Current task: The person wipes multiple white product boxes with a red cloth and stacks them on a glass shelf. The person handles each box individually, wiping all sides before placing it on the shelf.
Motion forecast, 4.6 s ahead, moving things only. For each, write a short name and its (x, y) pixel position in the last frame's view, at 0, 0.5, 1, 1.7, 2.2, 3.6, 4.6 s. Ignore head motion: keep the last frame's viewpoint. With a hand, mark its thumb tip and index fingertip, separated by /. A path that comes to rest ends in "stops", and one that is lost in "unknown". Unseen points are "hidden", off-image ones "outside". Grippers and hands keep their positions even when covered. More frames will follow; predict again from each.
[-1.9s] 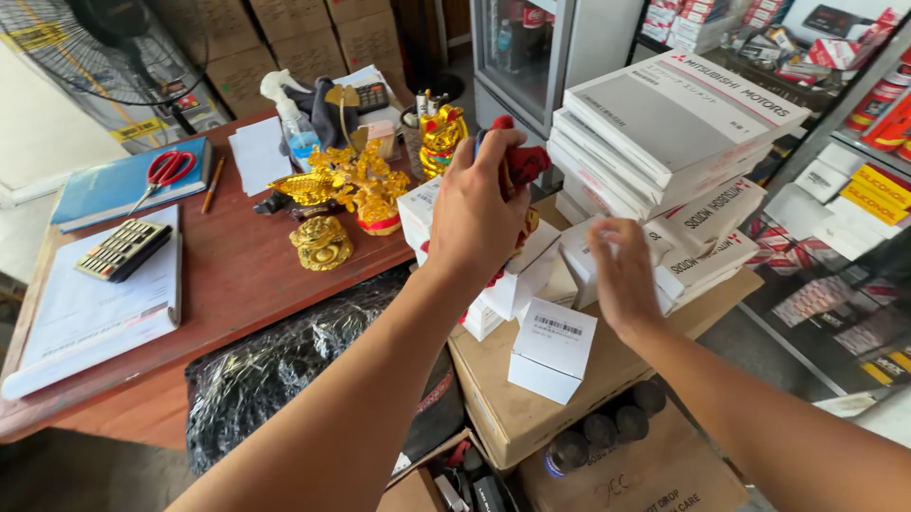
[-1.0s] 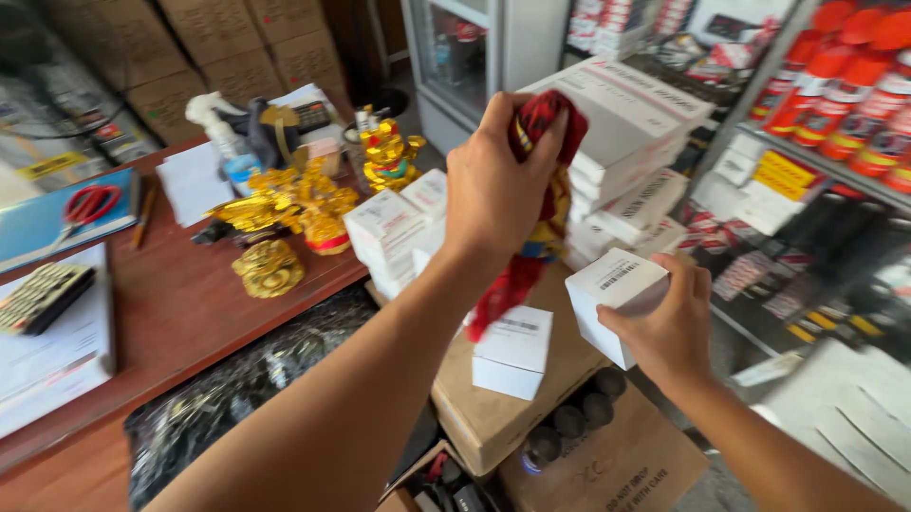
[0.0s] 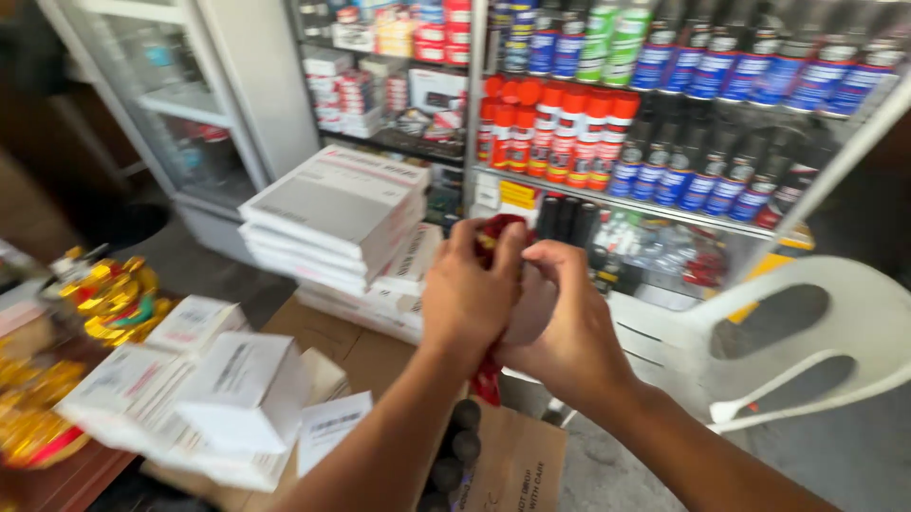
red cloth with yellow and blue print: (494, 292) (543, 322) (753, 286) (889, 351) outside outside (569, 298)
small white cube box with barcode: (532, 304) (631, 288) outside outside outside outside (707, 303)
left hand: (510, 230)/(490, 231) (589, 217)/(624, 242) (772, 198)/(715, 204) (910, 250)/outside outside outside (579, 186)/(551, 222)
right hand: (489, 346)/(535, 253) (663, 304)/(714, 252) (845, 283)/outside outside outside outside (711, 244)/(634, 246)

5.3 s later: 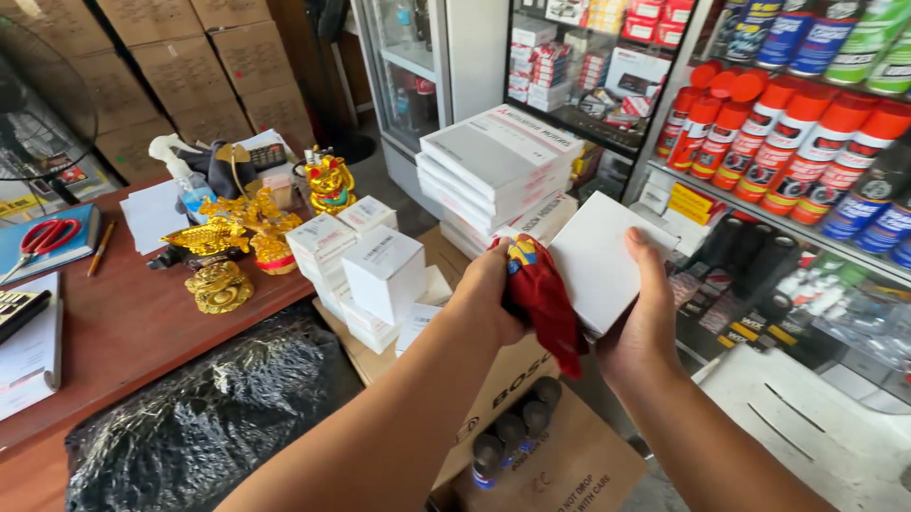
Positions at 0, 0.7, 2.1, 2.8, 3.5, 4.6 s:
red cloth with yellow and blue print: (541, 296) (463, 319) (432, 168) (621, 142) (828, 357) outside
small white cube box with barcode: (605, 260) (534, 279) (473, 300) stops
flat white and grey Mitsubishi Motors box: (501, 146) (501, 146) (523, 151) (544, 119) (819, 256) (872, 276)
left hand: (509, 237)/(538, 255) (441, 235)/(478, 266) (413, 86)/(428, 111) (653, 105)/(659, 73) (898, 281)/(884, 250) outside
right hand: (639, 234)/(611, 226) (533, 276)/(586, 261) (527, 169)/(546, 183) (657, 119)/(629, 118) outside/(893, 241) outside

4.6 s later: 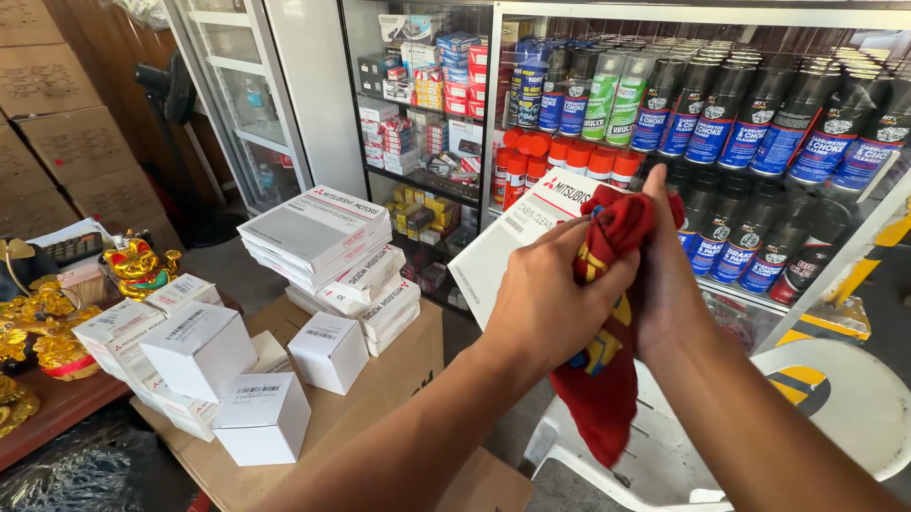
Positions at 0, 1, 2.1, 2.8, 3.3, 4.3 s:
red cloth with yellow and blue print: (605, 327) (484, 258) (439, 262) (504, 264) (459, 282) (408, 301)
flat white and grey Mitsubishi Motors box: (534, 242) (517, 300) (490, 289) (491, 297) (516, 254) (429, 194)
left hand: (636, 267)/(613, 248) (464, 178)/(447, 182) (412, 152)/(410, 160) (568, 182)/(539, 173) (410, 164)/(411, 187) (369, 240)/(366, 245)
right hand: (670, 170)/(599, 202) (562, 246)/(512, 243) (519, 271)/(506, 247) (521, 269)/(513, 251) (559, 230)/(554, 211) (474, 182)/(490, 170)

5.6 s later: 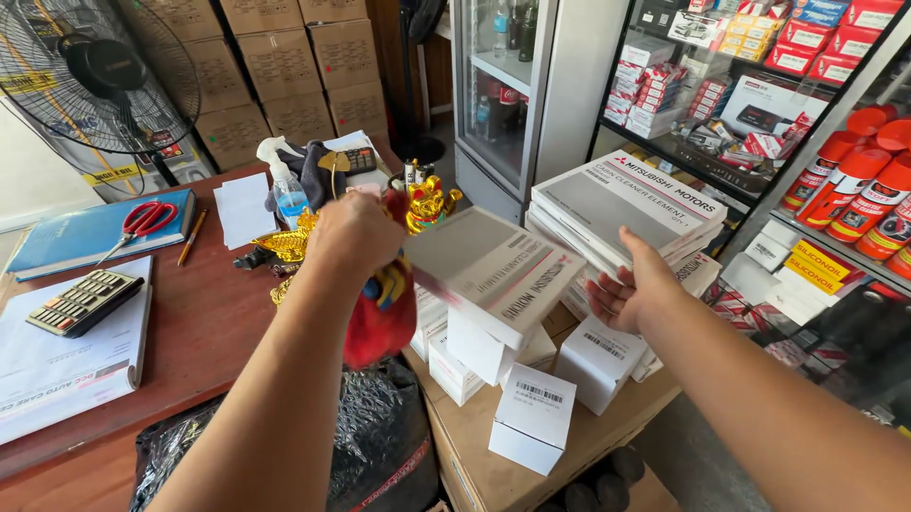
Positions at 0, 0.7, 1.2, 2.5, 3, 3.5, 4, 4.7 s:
red cloth with yellow and blue print: (379, 306) (388, 279) (436, 249) (868, 299) (892, 420) outside (906, 451) outside
flat white and grey Mitsubishi Motors box: (491, 267) (524, 212) (491, 260) (471, 292) stops
flat white and grey Mitsubishi Motors box: (626, 206) (626, 206) (626, 206) (768, 223) outside outside outside outside
left hand: (390, 228)/(376, 216) (418, 196)/(381, 192) (453, 167)/(420, 163) outside outside outside outside outside
right hand: (622, 226)/(618, 270) (575, 212)/(571, 213) (509, 252)/(513, 261) (894, 302)/(825, 275) outside outside outside outside

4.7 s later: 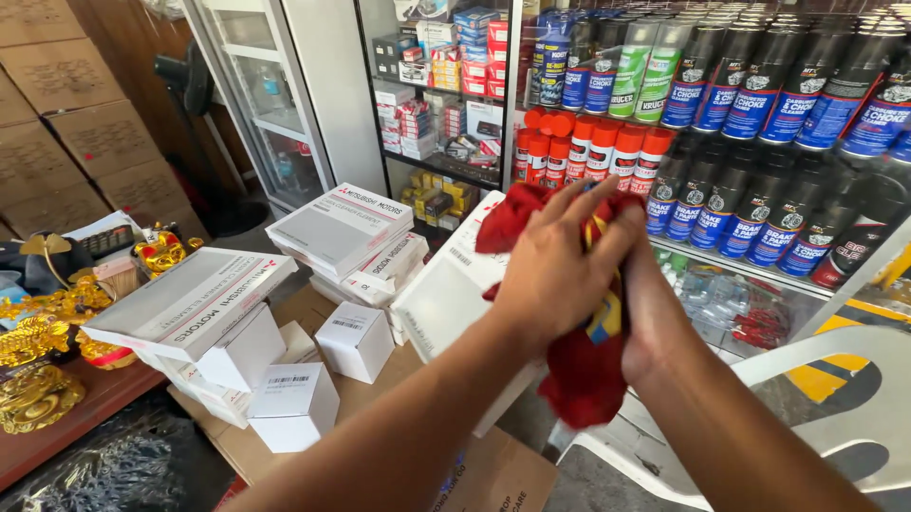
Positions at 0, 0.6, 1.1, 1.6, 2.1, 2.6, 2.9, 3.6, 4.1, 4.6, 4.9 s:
red cloth with yellow and blue print: (587, 320) (526, 305) (515, 275) (487, 280) (529, 265) (490, 314) (471, 291) (222, 304) (146, 384) (240, 275) (265, 260)
flat white and grey Mitsubishi Motors box: (470, 299) (535, 323) (556, 318) (545, 291) (566, 277) (557, 235) (511, 181) (188, 224) (214, 268) (209, 277) (209, 277)
flat white and grey Mitsubishi Motors box: (340, 226) (340, 226) (340, 226) (340, 226) (340, 226) (340, 226) (340, 226) (340, 226) (340, 226) (367, 218) (387, 220)
left hand: (627, 219)/(602, 183) (588, 190)/(563, 192) (526, 175)/(507, 171) (494, 156)/(481, 177) (578, 154)/(560, 148) (450, 216)/(447, 229) (441, 228)/(435, 240) (186, 245)/(138, 263) (188, 305)/(141, 321) (275, 245)/(232, 211) (283, 273)/(259, 242)
right hand: (636, 204)/(571, 219) (587, 267)/(560, 242) (597, 283)/(564, 244) (606, 303)/(569, 260) (576, 276)/(565, 246) (582, 231)/(572, 200) (529, 181)/(540, 158) (307, 213)/(332, 192) (297, 271)/(309, 251) (386, 218)/(428, 208) (404, 238)/(421, 241)

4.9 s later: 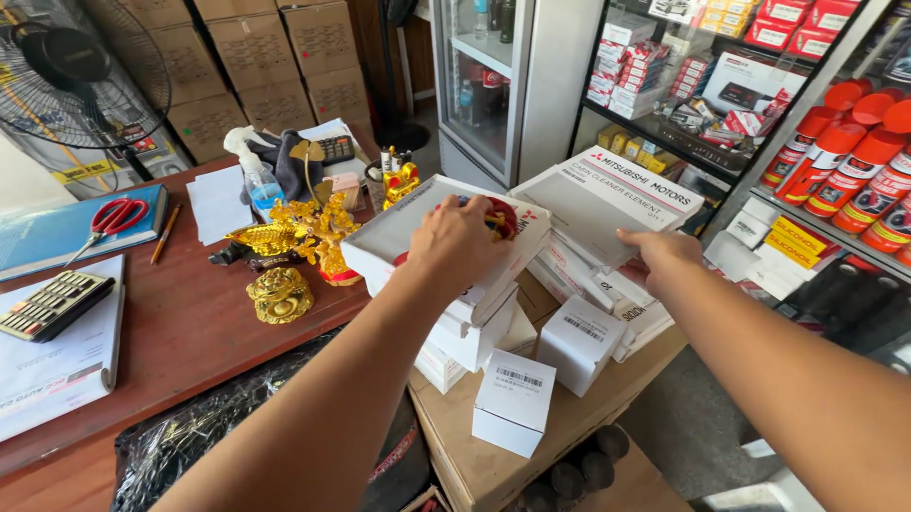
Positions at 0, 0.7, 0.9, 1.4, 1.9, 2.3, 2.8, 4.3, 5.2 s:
red cloth with yellow and blue print: (491, 225) (891, 311) outside outside outside (889, 464) outside outside (508, 217)
flat white and grey Mitsubishi Motors box: (605, 202) (735, 242) (807, 327) outside outside outside outside outside (695, 205)
left hand: (510, 247)/(486, 201) outside/(899, 184) outside outside outside outside outside outside (549, 156)/(529, 133)
right hand: (621, 230)/(634, 236) outside/(832, 237) outside outside outside outside outside outside (752, 195)/(713, 173)

